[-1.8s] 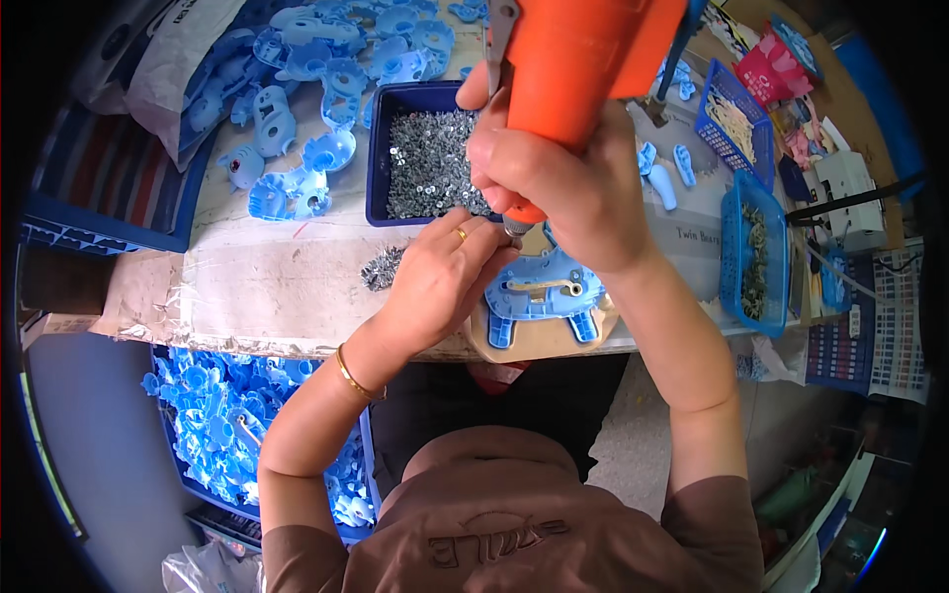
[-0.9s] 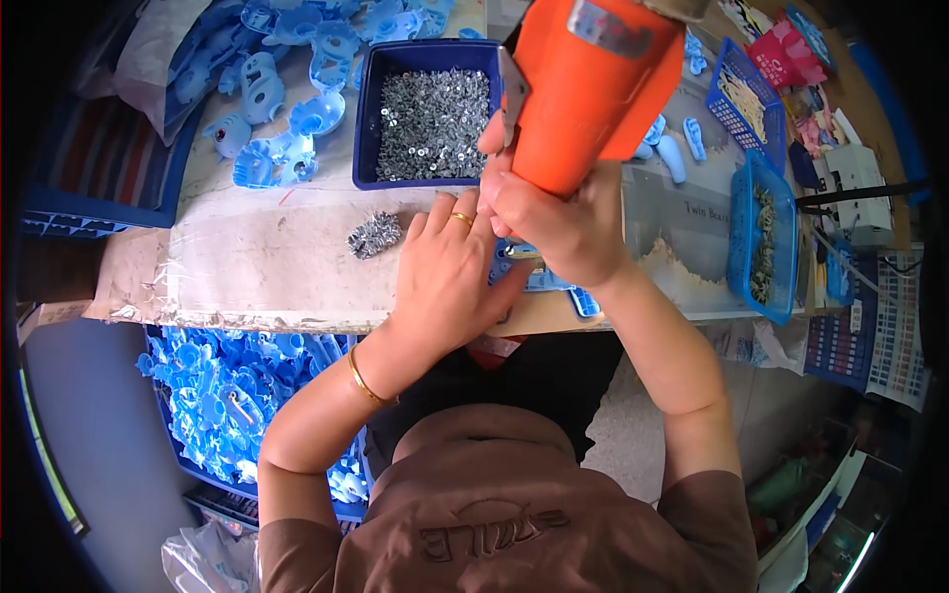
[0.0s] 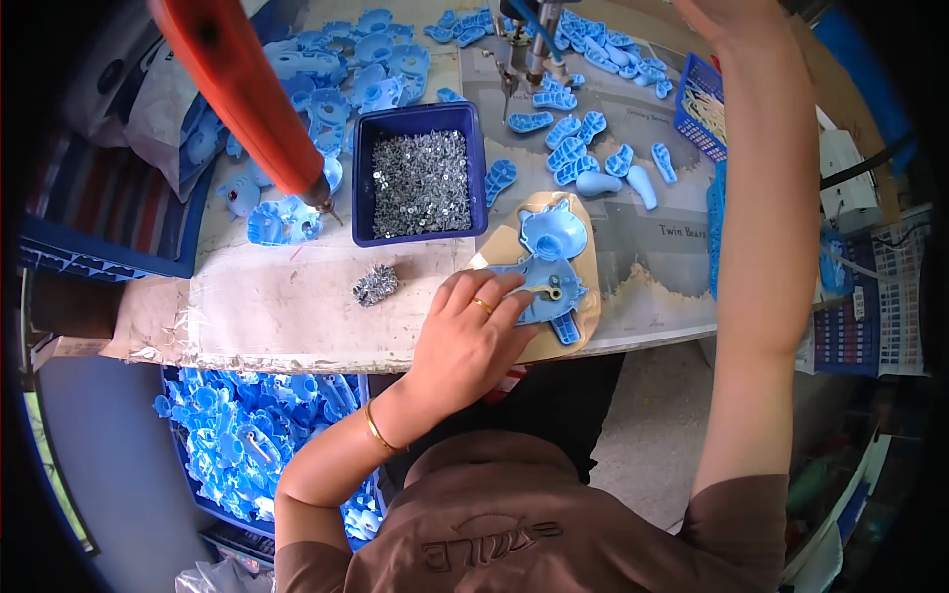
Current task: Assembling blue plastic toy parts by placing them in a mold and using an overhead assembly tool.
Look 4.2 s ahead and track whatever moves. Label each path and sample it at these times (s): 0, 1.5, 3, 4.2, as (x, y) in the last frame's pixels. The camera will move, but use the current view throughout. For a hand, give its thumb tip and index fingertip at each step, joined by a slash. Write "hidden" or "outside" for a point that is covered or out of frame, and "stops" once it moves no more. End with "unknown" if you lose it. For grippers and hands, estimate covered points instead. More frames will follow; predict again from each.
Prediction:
black pneumatic screwdriver with blue hose: hidden (585, 10) outside outside
blue toy body shell with legs and lever: (543, 282) (387, 399) hidden hidden
blue toy body shell: (292, 215) (292, 215) (292, 215) (380, 303)
blue toy leg piece: (529, 122) (529, 122) (482, 306) (485, 318)
blue toy leg piece: hidden hidden (607, 74) (563, 328)
left hand: (523, 332)/(526, 295) (356, 448)/(354, 427) (474, 353)/(497, 325) (370, 372)/(396, 337)

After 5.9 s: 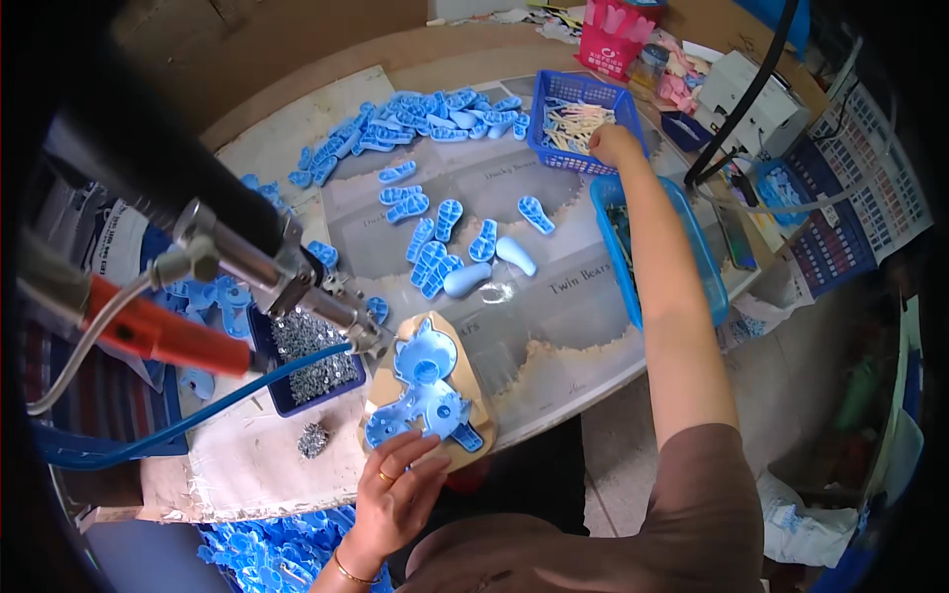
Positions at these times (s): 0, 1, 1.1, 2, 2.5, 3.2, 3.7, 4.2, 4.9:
orange electric screwdriver: (166, 334) (166, 334) (166, 334) (166, 334) (166, 334) (166, 334) (166, 334) (166, 334) (204, 274)
cream plastic lever with ring end: (596, 141) (480, 374) (477, 375) (459, 418) (463, 427) (441, 423) (423, 411) stops
small metal spring: hidden hidden hidden (556, 288) (474, 418) (453, 411) (450, 400) hidden hidden
left hand: (437, 477)/(444, 460) (470, 400)/(465, 357) (469, 405)/(467, 364) (458, 422)/(457, 411) (463, 428)/(445, 424) (450, 435)/(440, 421) (409, 424)/(392, 404) (409, 425)/(400, 422) (327, 357)/(319, 359)
right hand: (597, 145)/(594, 142) (502, 358)/(487, 347) (511, 356)/(496, 344) (572, 289)/(557, 284) (479, 415)/(483, 390) (457, 437)/(453, 407) (450, 394)/(450, 370) (456, 398)/(452, 386) (175, 316)/(182, 269)

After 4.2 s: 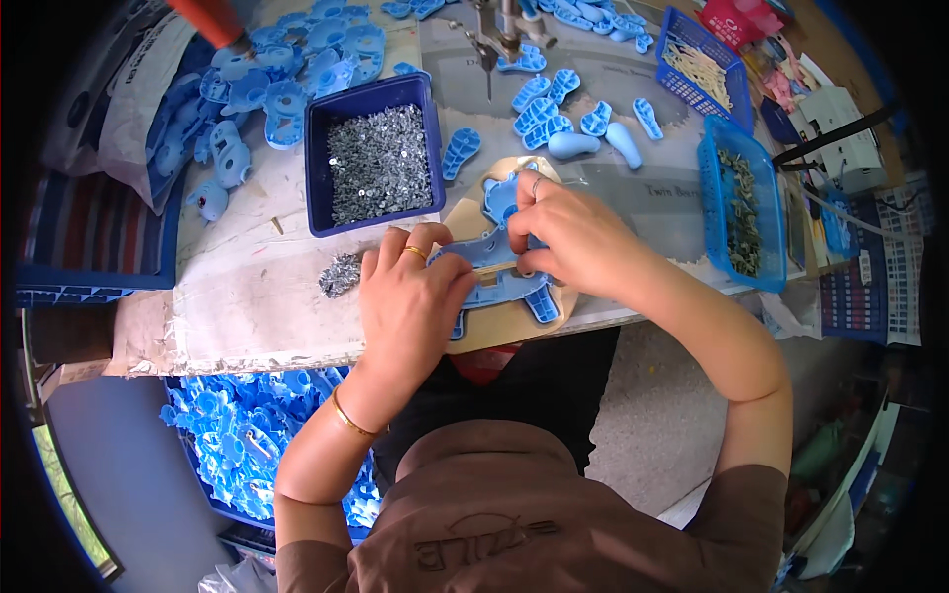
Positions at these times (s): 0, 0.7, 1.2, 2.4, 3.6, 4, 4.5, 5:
orange electric screwdriver: (211, 21) (305, 28) (375, 28) (462, 99) (125, 89) stops
black pneumatic screwdriver with blue hose: (497, 27) (497, 27) (497, 27) hidden (610, 84) (617, 125) (616, 141) outside
blue toy body shell: (497, 264) (504, 259) (504, 259) (488, 279) (514, 254) (517, 249) (509, 249) (472, 283)
blue toy leg piece: (541, 305) (541, 305) (541, 305) (541, 305) (541, 305) (541, 305) (541, 305) (478, 378)
left hand: (467, 281)/(459, 275) (384, 187)/(372, 188) (407, 185)/(404, 183) (480, 299)/(446, 244) (511, 305)/(516, 281) (516, 304)/(518, 280) (512, 303)/(513, 280) (445, 358)/(441, 339)
right hand: (528, 266)/(530, 249) (239, 58)/(268, 17) (308, 83)/(319, 40) (390, 213)/(387, 172) outside outside (557, 63)/outside unknown

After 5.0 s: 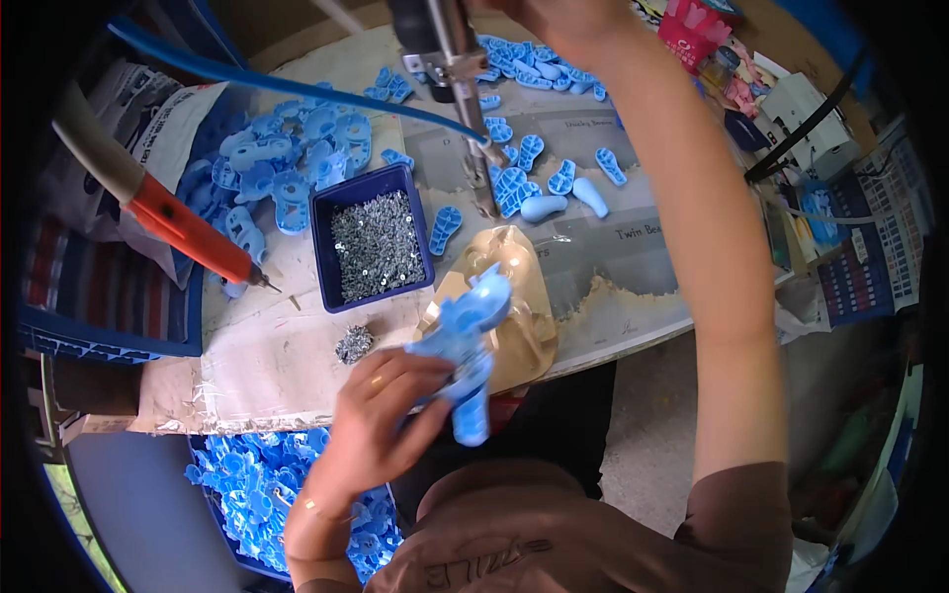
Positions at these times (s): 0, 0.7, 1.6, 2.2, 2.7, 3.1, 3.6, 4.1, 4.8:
black pneumatic screwdriver with blue hose: (442, 44) (402, 63) stops
blue toy body shell: (245, 240) (245, 240) (245, 240) (245, 240) (244, 245) (214, 377) (416, 323) (479, 313) (486, 310)
blue toy leg piece: (497, 125) (477, 100) (450, 343) (451, 360) (451, 360) (451, 360) (451, 360) (451, 360) hidden
blue toy leg piece: (488, 102) hidden (490, 111) (524, 332) (513, 339) (518, 347) (525, 357) stops
left hand: (444, 406)/(438, 390) (303, 457)/(287, 425) (458, 394)/(466, 364) (334, 338)/(332, 321) (255, 277)/(221, 256) (260, 391)/(228, 381) (433, 385)/(357, 330) (461, 379)/(428, 309) (452, 381)/(449, 317)
right hand: outside (474, 110)/(471, 92) (494, 116)/(488, 99) (540, 365)/(533, 339) (528, 371)/(515, 350) (445, 408)/(423, 389) (480, 355)/(434, 341) (532, 350)/(492, 342) (511, 367)/(488, 346)

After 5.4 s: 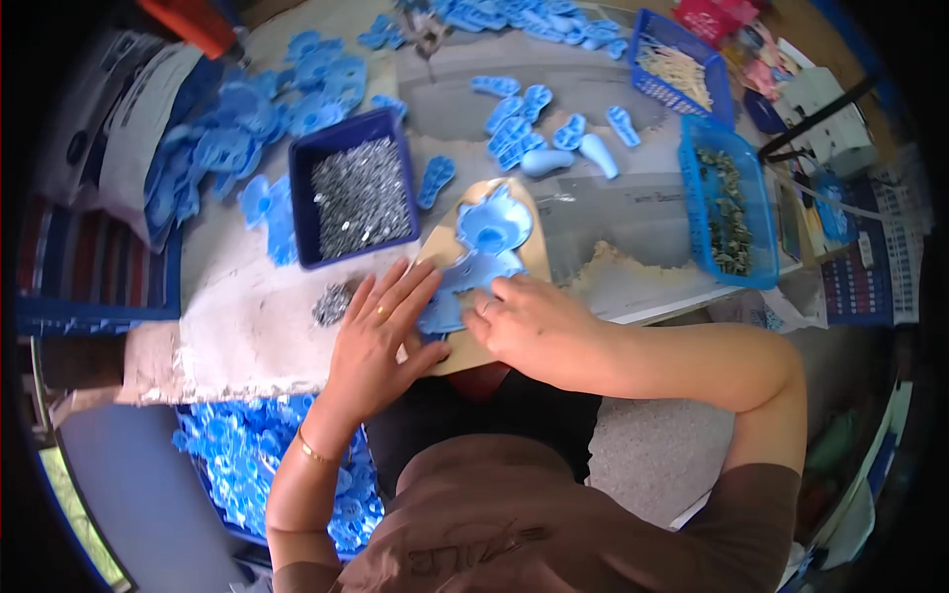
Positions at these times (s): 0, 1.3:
left hand: (443, 351)/(442, 277) (480, 348)/(500, 325)
right hand: (502, 334)/(483, 317) (678, 68)/(677, 73)

